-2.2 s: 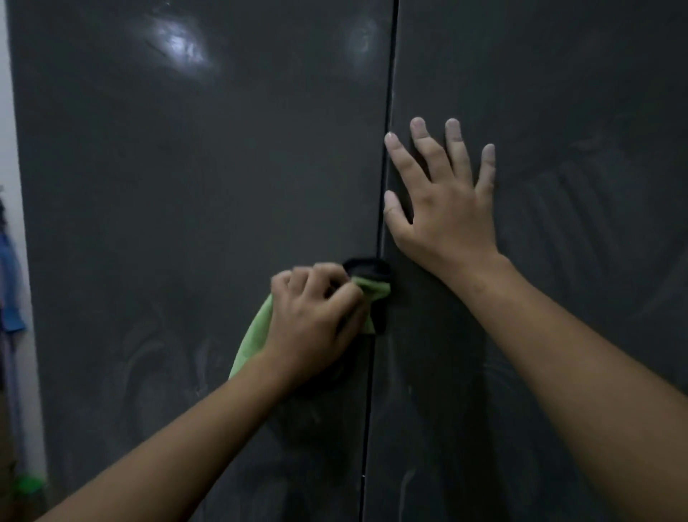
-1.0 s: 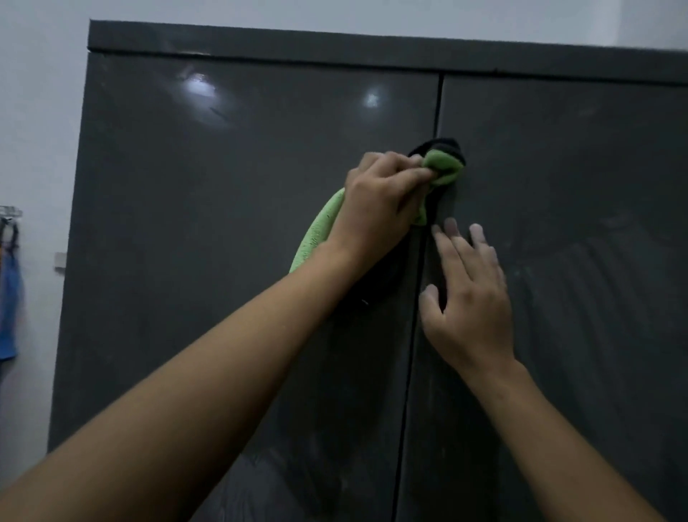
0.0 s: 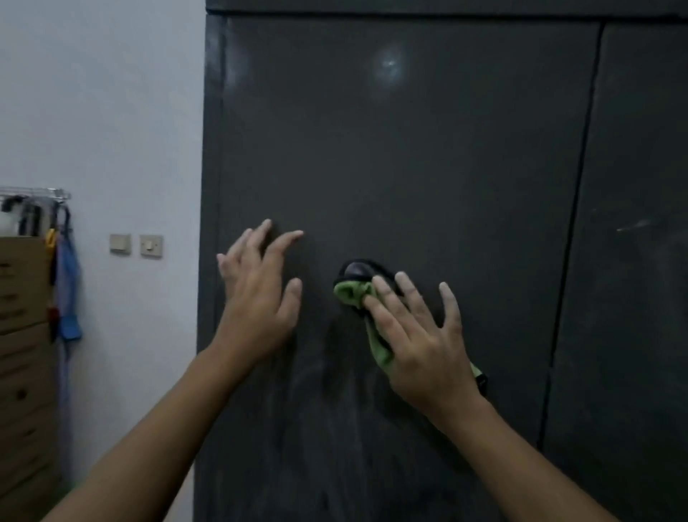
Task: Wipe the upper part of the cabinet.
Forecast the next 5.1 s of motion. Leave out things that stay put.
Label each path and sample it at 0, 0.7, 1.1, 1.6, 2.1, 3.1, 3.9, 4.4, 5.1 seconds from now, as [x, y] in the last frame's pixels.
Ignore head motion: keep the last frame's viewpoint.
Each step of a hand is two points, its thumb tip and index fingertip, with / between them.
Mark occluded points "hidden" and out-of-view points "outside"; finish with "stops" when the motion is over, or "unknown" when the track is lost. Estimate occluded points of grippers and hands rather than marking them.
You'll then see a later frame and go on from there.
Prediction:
green and black microfiber cloth: [398, 328] [280, 358] [296, 338] [258, 351] [297, 263] [320, 405] [317, 437] [256, 497] [235, 439]
left hand: [294, 283]/[293, 234] [193, 298]/[203, 278] [183, 302]/[206, 279] [175, 308]/[201, 288] [192, 288]/[217, 285] [203, 297]/[213, 276] [191, 353]/[208, 326] [166, 380]/[200, 359] [148, 390]/[187, 382]
right hand: [379, 333]/[375, 292] [263, 327]/[240, 303] [280, 288]/[258, 277] [240, 317]/[211, 301] [292, 213]/[271, 185] [309, 367]/[280, 350] [295, 395]/[272, 384] [240, 470]/[220, 456] [218, 406]/[197, 394]

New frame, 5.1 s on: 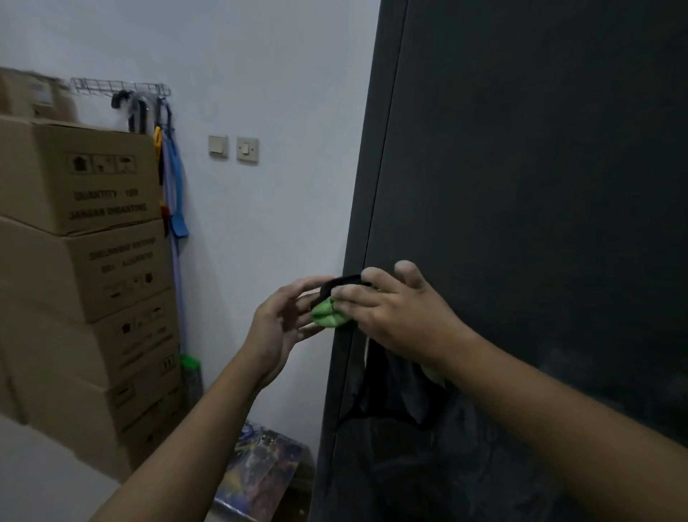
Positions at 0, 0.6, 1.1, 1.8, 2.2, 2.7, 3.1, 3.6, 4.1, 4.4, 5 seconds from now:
green and black microfiber cloth: [382, 344] [432, 385] [575, 400] outside outside outside outside outside outside outside outside
left hand: [302, 284]/[332, 282] [399, 330]/[374, 273] [591, 404]/[573, 363] outside outside outside outside outside outside outside outside
right hand: [362, 310]/[341, 296] [435, 348]/[417, 326] [596, 404]/[562, 341] outside outside outside outside outside outside outside outside

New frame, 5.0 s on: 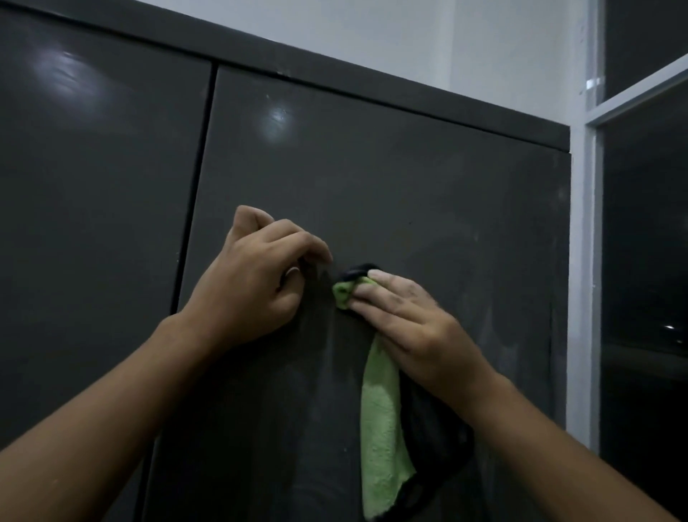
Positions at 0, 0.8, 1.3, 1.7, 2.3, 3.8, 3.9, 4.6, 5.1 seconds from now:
green and black microfiber cloth: [400, 387] [504, 356] [437, 407] [496, 402] [534, 389] [364, 369] [309, 371] [193, 362] [180, 357]
left hand: [288, 270]/[325, 260] [384, 234]/[396, 228] [367, 228]/[389, 204] [388, 244]/[404, 223] [398, 255]/[410, 234] [297, 240]/[336, 221] [264, 220]/[290, 188] [14, 275]/[79, 208] [10, 326]/[63, 261]
right hand: [380, 313]/[358, 293] [511, 290]/[493, 262] [423, 330]/[399, 318] [502, 339]/[486, 300] [553, 331]/[550, 293] [341, 289]/[328, 249] [283, 287]/[262, 254] [188, 263]/[168, 234] [209, 263]/[194, 232]

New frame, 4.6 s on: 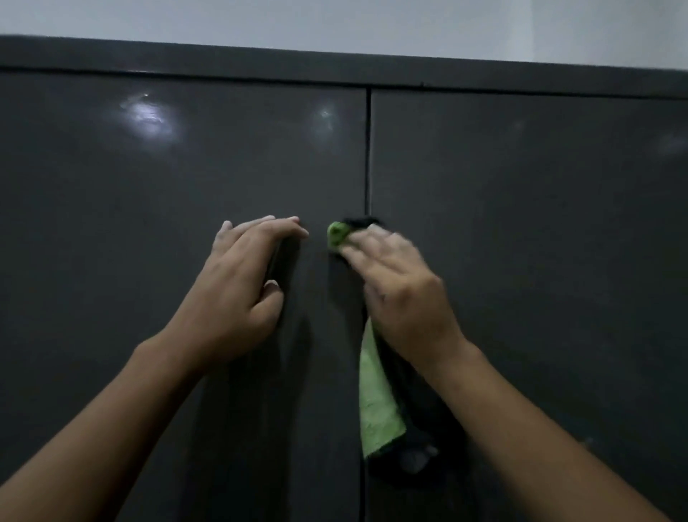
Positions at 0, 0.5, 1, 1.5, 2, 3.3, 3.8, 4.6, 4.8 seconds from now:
green and black microfiber cloth: [392, 350] [379, 347] [534, 333] [584, 454] [582, 459] outside outside outside [354, 431]
left hand: [267, 289]/[303, 231] [267, 328]/[284, 275] [371, 322]/[385, 270] [439, 300]/[449, 262] [440, 300]/[444, 259] [382, 370]/[409, 338] [299, 419]/[328, 384] [183, 457]/[226, 394] [169, 453]/[206, 377]
right hand: [376, 267]/[351, 244] [390, 265]/[369, 240] [563, 267]/[543, 230] [561, 359]/[531, 345] [552, 379]/[532, 361] [423, 512]/[398, 501] [365, 479]/[344, 460] [356, 513]/[322, 472] [350, 373]/[337, 311]

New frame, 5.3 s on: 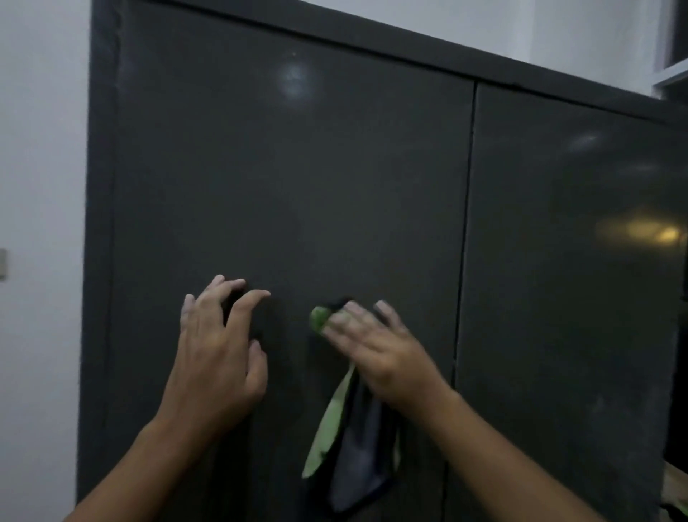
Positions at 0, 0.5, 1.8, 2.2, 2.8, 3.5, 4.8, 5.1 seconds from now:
green and black microfiber cloth: [355, 409] [266, 337] outside outside outside outside [394, 424] [418, 480]
left hand: [255, 348]/[259, 296] [121, 317]/[88, 277] outside outside outside outside [423, 397]/[429, 365] [439, 463]/[455, 436]
right hand: [360, 343]/[328, 323] [242, 270]/[214, 243] outside outside outside outside [476, 472]/[454, 418] [492, 459]/[479, 410]

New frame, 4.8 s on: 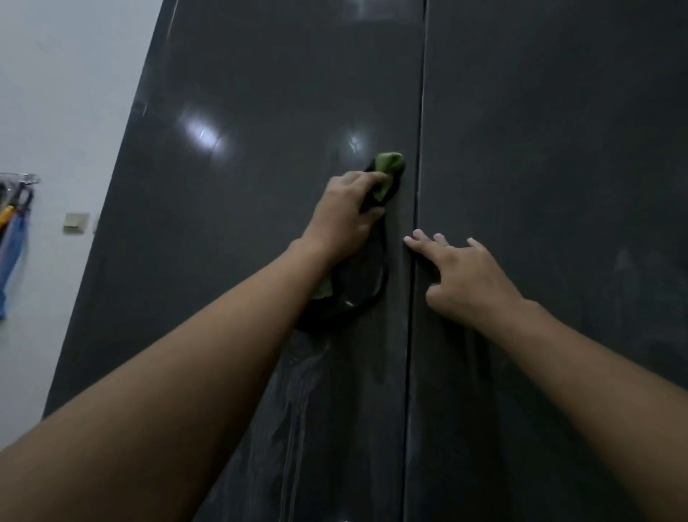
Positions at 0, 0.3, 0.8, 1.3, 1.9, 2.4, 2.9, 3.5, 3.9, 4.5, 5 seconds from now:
green and black microfiber cloth: [353, 248] [373, 297] [426, 312] [464, 354] [448, 321] [435, 259] [488, 349] [560, 314] [524, 325] [481, 377] [436, 306]
left hand: [375, 209]/[379, 175] [395, 278]/[410, 247] [439, 264]/[449, 226] [441, 300]/[490, 283] [381, 284]/[408, 252] [367, 285]/[397, 264] [444, 284]/[460, 237] [480, 283]/[496, 229] [425, 258]/[432, 207] [399, 263]/[420, 215] [389, 255]/[397, 213]
right hand: [436, 286]/[407, 228] [456, 275]/[438, 224] [498, 294]/[485, 237] [471, 334]/[491, 260] [415, 281]/[409, 239] [438, 204]/[415, 170] [502, 296]/[467, 263] [574, 258]/[561, 220] [528, 266]/[489, 233] [442, 334]/[418, 321] [424, 246]/[403, 226]

